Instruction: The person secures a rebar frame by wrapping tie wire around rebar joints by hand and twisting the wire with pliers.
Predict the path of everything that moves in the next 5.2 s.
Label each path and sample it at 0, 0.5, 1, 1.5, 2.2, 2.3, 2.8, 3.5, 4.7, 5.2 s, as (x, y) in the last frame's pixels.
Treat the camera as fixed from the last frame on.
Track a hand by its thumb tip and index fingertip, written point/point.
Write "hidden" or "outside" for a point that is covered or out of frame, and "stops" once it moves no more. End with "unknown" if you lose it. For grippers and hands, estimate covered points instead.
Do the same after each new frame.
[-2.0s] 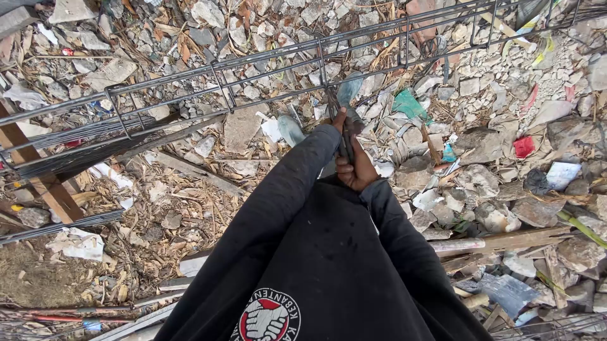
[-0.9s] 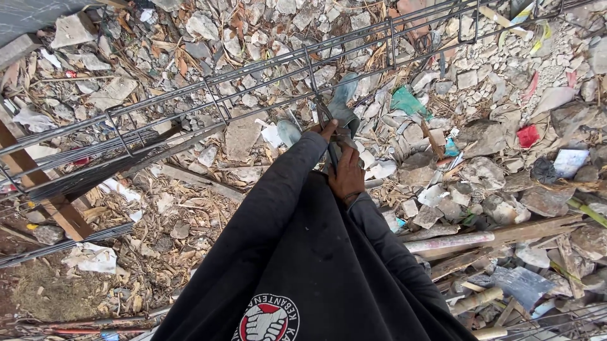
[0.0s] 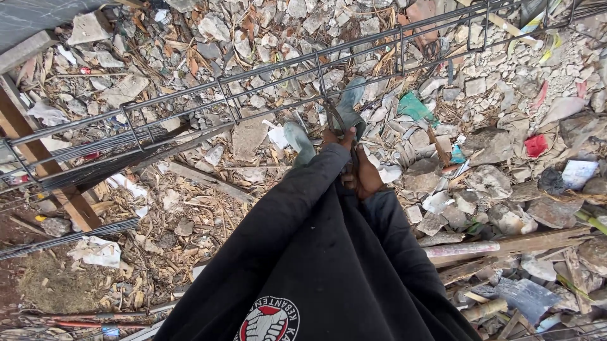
long-handled steel pliers: (338, 125) (353, 121) (472, 128) (515, 78) (299, 92) (276, 77) (281, 72) (281, 72) hidden hidden
left hand: (353, 131)/(338, 135) (358, 132)/(347, 134) (304, 143)/(302, 142) (266, 198)/(267, 204) (294, 186)/(299, 187) (294, 189)/(303, 187) (302, 188)/(307, 191) (137, 163)/(139, 164) (84, 185)/(93, 183) (96, 220)/(82, 229)
right hand: (359, 149)/(345, 168) (347, 161)/(346, 151) (430, 123)/(432, 117) (498, 48)/(508, 41) (387, 67)/(396, 48) (369, 67)/(371, 49) (378, 54)/(389, 22) (377, 90)/(390, 77) (252, 70)/(257, 65) (134, 147)/(140, 153)

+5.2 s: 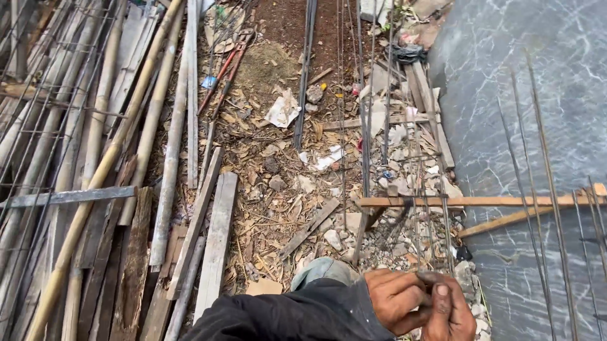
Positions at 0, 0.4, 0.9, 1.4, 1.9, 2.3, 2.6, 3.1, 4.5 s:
thin strand of tie wire: (423, 290) (397, 239) (338, 183) (320, 178) (315, 165) (311, 163) (315, 151) (314, 129) (433, 176)
left hand: (431, 316)/(421, 298) (408, 212)/(406, 185) (326, 104)/(341, 93) (301, 86)/(309, 78) (287, 70)/(295, 65) (277, 72)/(285, 69) (280, 67)/(287, 63) (261, 47)/(268, 43) (436, 119)/(435, 119)
right hand: (443, 291)/(430, 281) (406, 252)/(397, 245) (353, 252)/(349, 240) (339, 254)/(337, 237) (332, 245)/(335, 236) (335, 241)/(338, 240) (351, 216)/(352, 219) (356, 206)/(356, 194) (424, 220)/(423, 213)

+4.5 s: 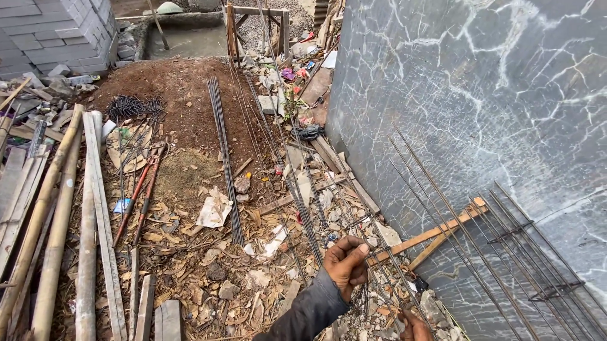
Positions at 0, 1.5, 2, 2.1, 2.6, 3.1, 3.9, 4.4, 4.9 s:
thin strand of tie wire: (384, 279) outside outside outside outside outside outside outside outside
left hand: (363, 248)/(363, 246) (410, 224)/(409, 224) (420, 235)/(414, 235) (423, 238)/(423, 243) outside outside outside outside outside
right hand: (394, 314)/(391, 304) outside outside outside outside outside outside outside outside

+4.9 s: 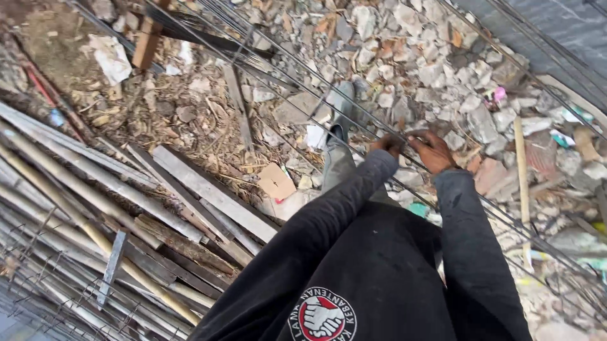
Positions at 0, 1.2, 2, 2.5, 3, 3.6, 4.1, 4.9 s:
thin strand of tie wire: (403, 139) (407, 137) (404, 142) (405, 140) (404, 136) (412, 138) (423, 133) (466, 126)
left hand: (399, 145)/(402, 141) (401, 142)/(400, 140) (398, 137)/(397, 138) (402, 138)/(396, 139) (403, 141)/(397, 141) (405, 147)/(403, 144) (408, 138)/(415, 130) (487, 113)/(498, 110)
right hand: (411, 140)/(412, 135) (423, 123)/(428, 120) (408, 154)/(413, 150) (408, 143)/(422, 135) (411, 142)/(408, 136) (417, 138)/(421, 135) (421, 142)/(428, 136) (411, 124)/(407, 117)

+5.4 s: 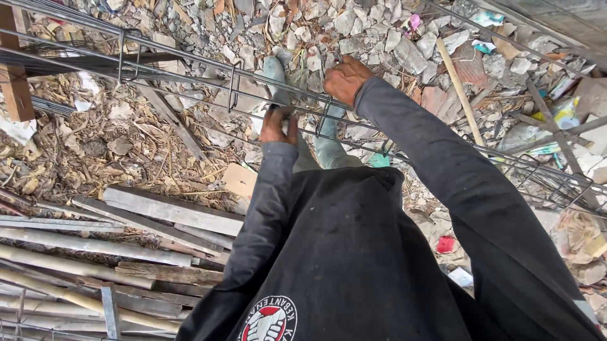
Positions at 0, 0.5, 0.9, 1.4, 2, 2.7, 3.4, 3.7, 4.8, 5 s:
long-handled steel pliers: (427, 163) (427, 163) (428, 169) (558, 242) (364, 123) (391, 63) (388, 70) (379, 68) (385, 93) (384, 93)
thin strand of tie wire: (315, 97) (333, 106) (333, 97) (336, 94) (349, 94) (354, 95) stops
left hand: (294, 113)/(291, 107) (327, 100)/(322, 93) (330, 92)/(324, 87) (336, 97)/(330, 90) (349, 94)/(343, 89) (356, 104)/(353, 101) (358, 103)/(354, 100) (357, 104)/(352, 102) (355, 105)/(353, 99) (353, 104)/(350, 96)
right hand: (330, 79)/(327, 74) (415, 155)/(427, 135) (424, 176)/(434, 173) (597, 247)/(583, 228) (399, 142)/(391, 121) (415, 65)/(395, 66) (418, 65)/(392, 70) (416, 59)/(385, 67) (405, 107)/(411, 90) (400, 108)/(402, 88)

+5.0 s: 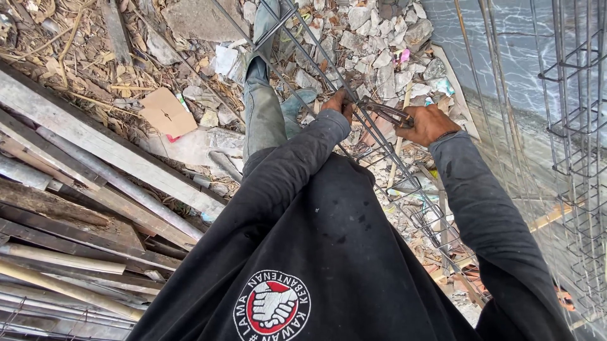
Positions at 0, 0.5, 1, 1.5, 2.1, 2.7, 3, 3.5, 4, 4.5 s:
long-handled steel pliers: (391, 113) (396, 97) (388, 101) (402, 92) (398, 104) (405, 98) (411, 106) (402, 103) (405, 113) (407, 108)
left hand: (350, 105)/(351, 96) (348, 104)/(348, 96) (358, 112)/(343, 101) (396, 112)/(380, 104) (368, 101)/(402, 115) (386, 82)/(409, 89) (386, 83)/(406, 93) (388, 86)/(402, 93) (376, 84)/(405, 90) (384, 92)/(416, 102)
right hand: (398, 132)/(403, 116) (410, 111)/(409, 92) (399, 111)/(408, 102) (443, 98)/(427, 82) (436, 121)/(413, 96) (437, 106)/(417, 80) (427, 109)/(442, 120) (435, 117)/(411, 96) (420, 113)/(429, 120) (440, 122)/(425, 97)

